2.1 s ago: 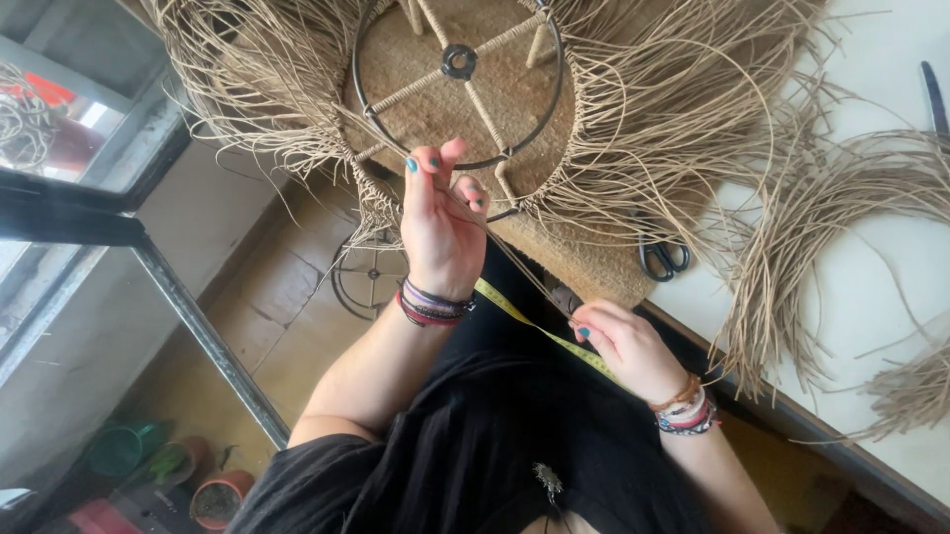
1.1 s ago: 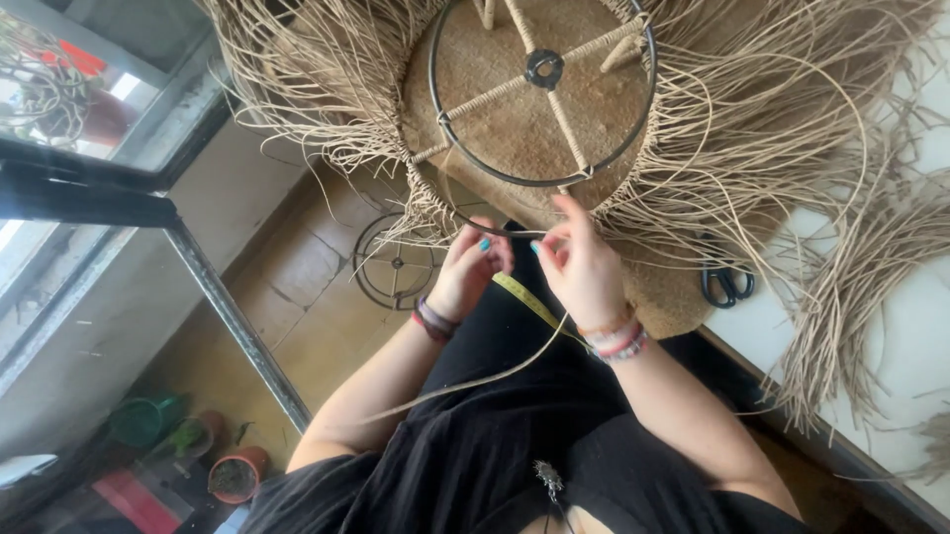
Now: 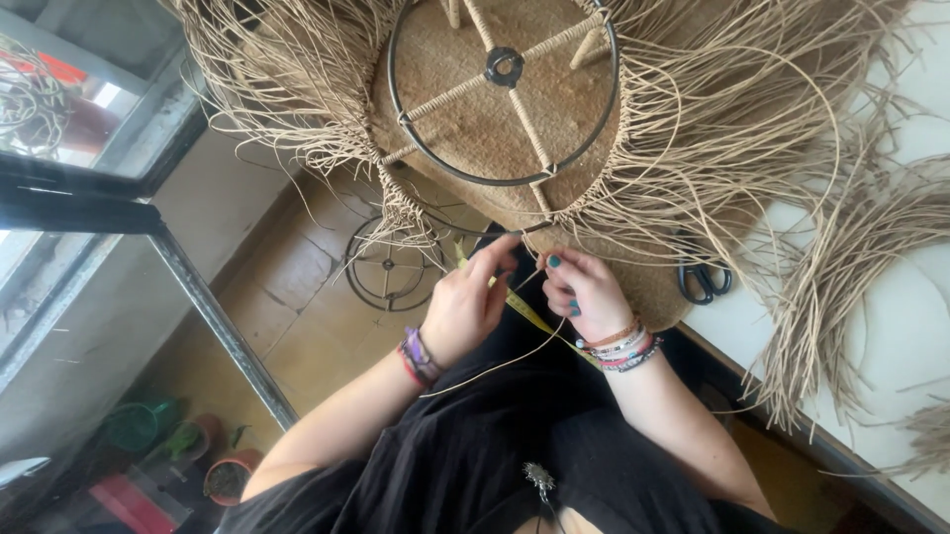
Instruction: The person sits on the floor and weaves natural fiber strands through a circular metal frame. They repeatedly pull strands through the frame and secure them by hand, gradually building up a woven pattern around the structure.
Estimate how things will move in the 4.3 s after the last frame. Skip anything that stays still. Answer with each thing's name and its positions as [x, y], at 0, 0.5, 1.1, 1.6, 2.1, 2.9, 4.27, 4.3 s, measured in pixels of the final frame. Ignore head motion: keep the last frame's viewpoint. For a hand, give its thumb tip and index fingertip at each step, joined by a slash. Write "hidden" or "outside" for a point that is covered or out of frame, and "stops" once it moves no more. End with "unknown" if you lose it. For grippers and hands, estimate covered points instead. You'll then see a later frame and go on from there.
tan fiber strand: [531, 252] [519, 247] [513, 243] [507, 259] [510, 242] [470, 241] hidden hidden
left hand: [504, 282]/[516, 236] [468, 207]/[481, 242] [437, 152]/[441, 186] [486, 272]/[485, 301] [504, 233]/[524, 241] [446, 229]/[465, 245] [621, 317]/[618, 315] [627, 318]/[625, 316]
right hand: [548, 259]/[538, 258] [525, 255]/[523, 256] [530, 280]/[530, 283] [513, 279]/[494, 266] [524, 256]/[522, 242] [531, 236]/[518, 235] [799, 212]/[787, 211] [811, 209]/[795, 206]

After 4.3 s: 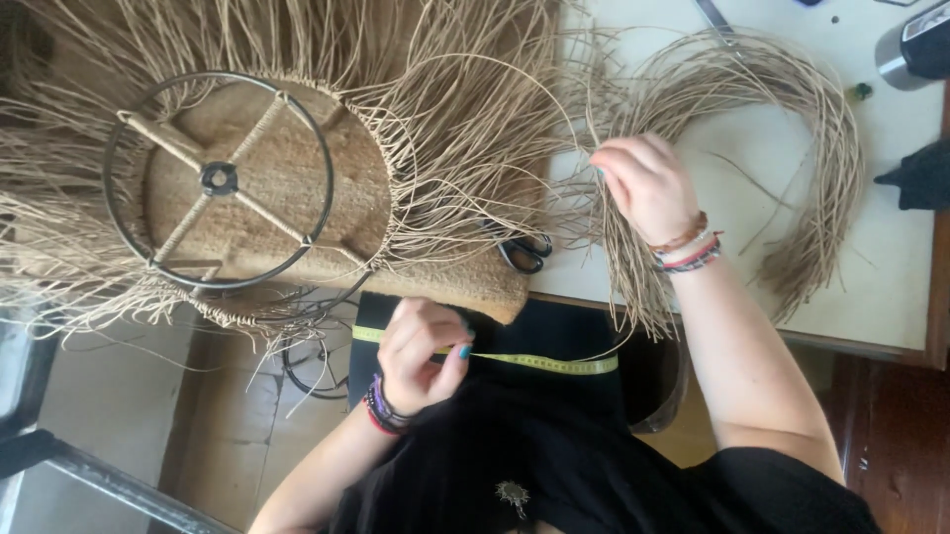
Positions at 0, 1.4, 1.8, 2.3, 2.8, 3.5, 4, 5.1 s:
tan fiber strand: hidden [487, 290] [493, 294] [437, 319] [416, 299] [387, 380] [403, 335] [410, 310]
left hand: [466, 348]/[472, 343] [481, 305]/[506, 289] [488, 311]/[513, 299] [358, 262]/[380, 263] [310, 255]/[326, 252] [199, 381]/[181, 377] [368, 324]/[354, 279] [399, 304]/[397, 303]
right hand: [601, 161]/[592, 162] [505, 314]/[483, 323] [498, 316]/[480, 325] [538, 314]/[518, 322] [539, 345]/[536, 348] [465, 348]/[459, 357] [379, 297]/[372, 290] [423, 323]/[423, 320]

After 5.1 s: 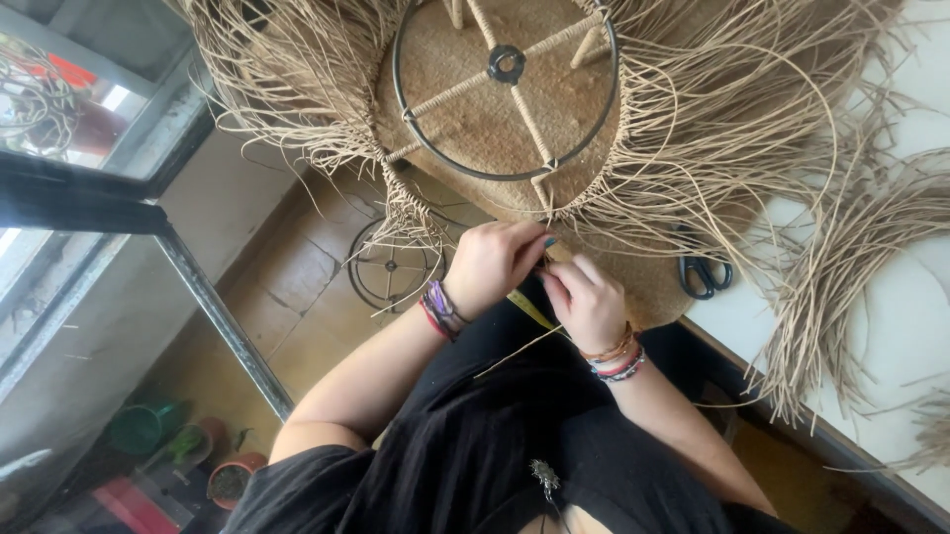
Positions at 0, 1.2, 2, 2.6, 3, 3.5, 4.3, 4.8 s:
tan fiber strand: [546, 255] [522, 249] [512, 250] [499, 241] [454, 240] hidden hidden hidden
left hand: [549, 244]/[543, 242] [446, 180]/[454, 222] [420, 231]/[433, 275] [503, 244]/[497, 253] [426, 223]/[445, 240] [413, 238]/[379, 208] [627, 336]/[628, 332] [640, 351]/[633, 342]
right hand: [544, 274]/[546, 272] [540, 272]/[533, 268] [528, 296]/[511, 285] [522, 273]/[521, 258] [505, 249]/[501, 231] [638, 313]/[629, 301] [750, 252]/[739, 232] [772, 226]/[763, 222]

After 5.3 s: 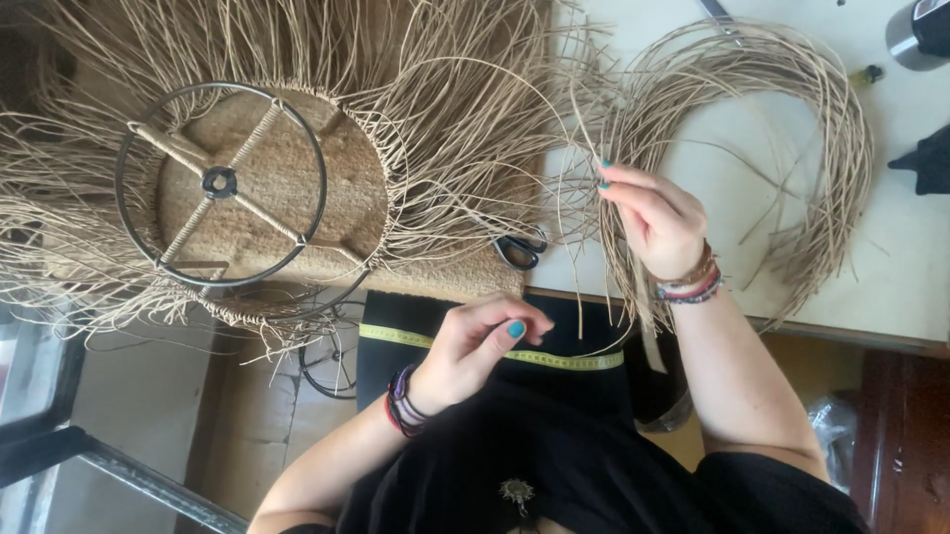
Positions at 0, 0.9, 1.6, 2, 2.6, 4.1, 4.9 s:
tan fiber strand: [616, 208] [498, 360] [482, 315] [491, 296] [448, 287] [381, 310] [406, 283]
left hand: [523, 323]/[549, 331] [255, 259]/[256, 272] [401, 256]/[440, 231] [453, 270]/[495, 249] [322, 225]/[348, 230] [367, 302]/[361, 281] [396, 273]/[396, 266]
right hand: [616, 190]/[604, 194] [657, 314]/[640, 325] [547, 328]/[542, 347] [536, 307]/[527, 326] [561, 306]/[540, 310] [374, 280]/[371, 271] [416, 295]/[407, 285]

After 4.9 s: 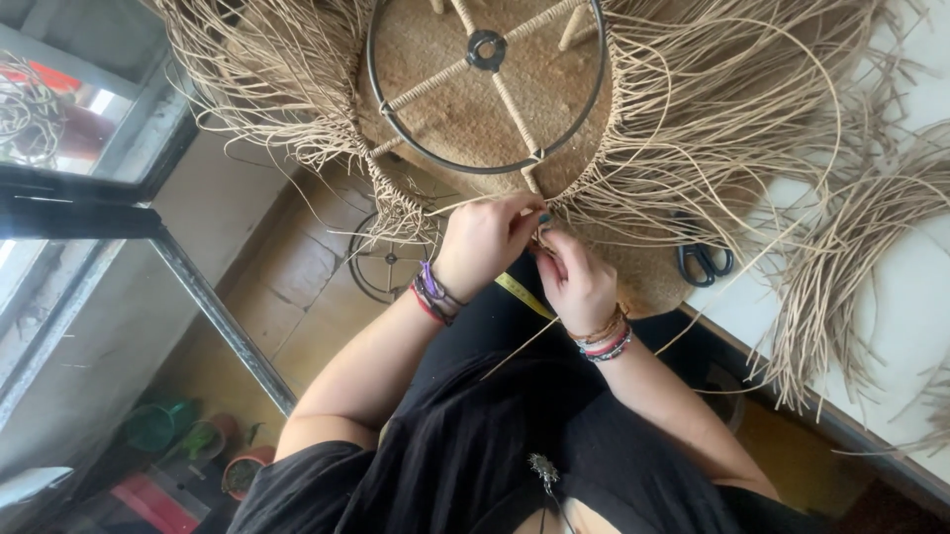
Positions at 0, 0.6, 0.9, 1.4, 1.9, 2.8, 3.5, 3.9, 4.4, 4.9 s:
tan fiber strand: [540, 230] [518, 243] [510, 247] [506, 244] [502, 235] [499, 242] [499, 216] [478, 202] hidden hidden
left hand: [539, 216]/[540, 209] [488, 274]/[505, 231] [495, 279]/[513, 244] [452, 188]/[455, 227] [427, 163]/[436, 199] [493, 223]/[517, 214] [496, 217]/[505, 218] [433, 209]/[456, 229] [417, 241]/[405, 237] [685, 295]/[714, 281]
right hand: [539, 246]/[539, 233] [531, 252]/[521, 245] [521, 251]/[510, 251] [520, 266]/[515, 264] [526, 269]/[522, 266] [518, 268]/[519, 272] [511, 200]/[520, 198] [513, 203]/[524, 207] [654, 273]/[644, 264] [722, 308]/[708, 288]

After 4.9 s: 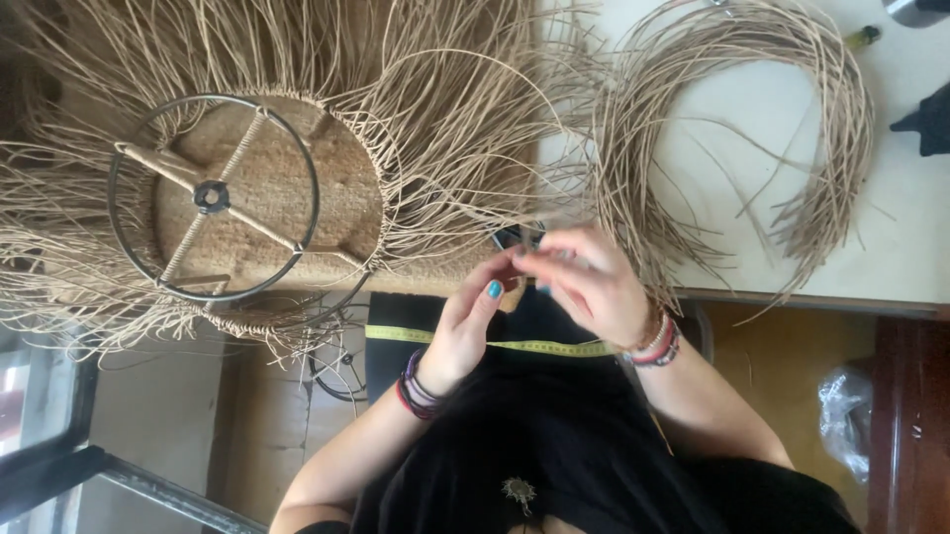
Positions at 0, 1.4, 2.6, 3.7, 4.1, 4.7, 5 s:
tan fiber strand: [586, 304] [536, 273] [559, 233] [409, 295] [404, 262] [384, 250] [388, 272]
left hand: [497, 279]/[522, 252] [498, 220]/[534, 227] [517, 127]/[512, 139] [384, 284]/[336, 260] [391, 292]/[390, 293] [366, 250]/[368, 256] [393, 294]/[383, 293]
right hand: [545, 268]/[520, 260] [570, 323]/[550, 329] [646, 348]/[634, 363] [355, 249]/[363, 253] [421, 279]/[409, 270] [409, 254]/[394, 252] [413, 276]/[402, 267]

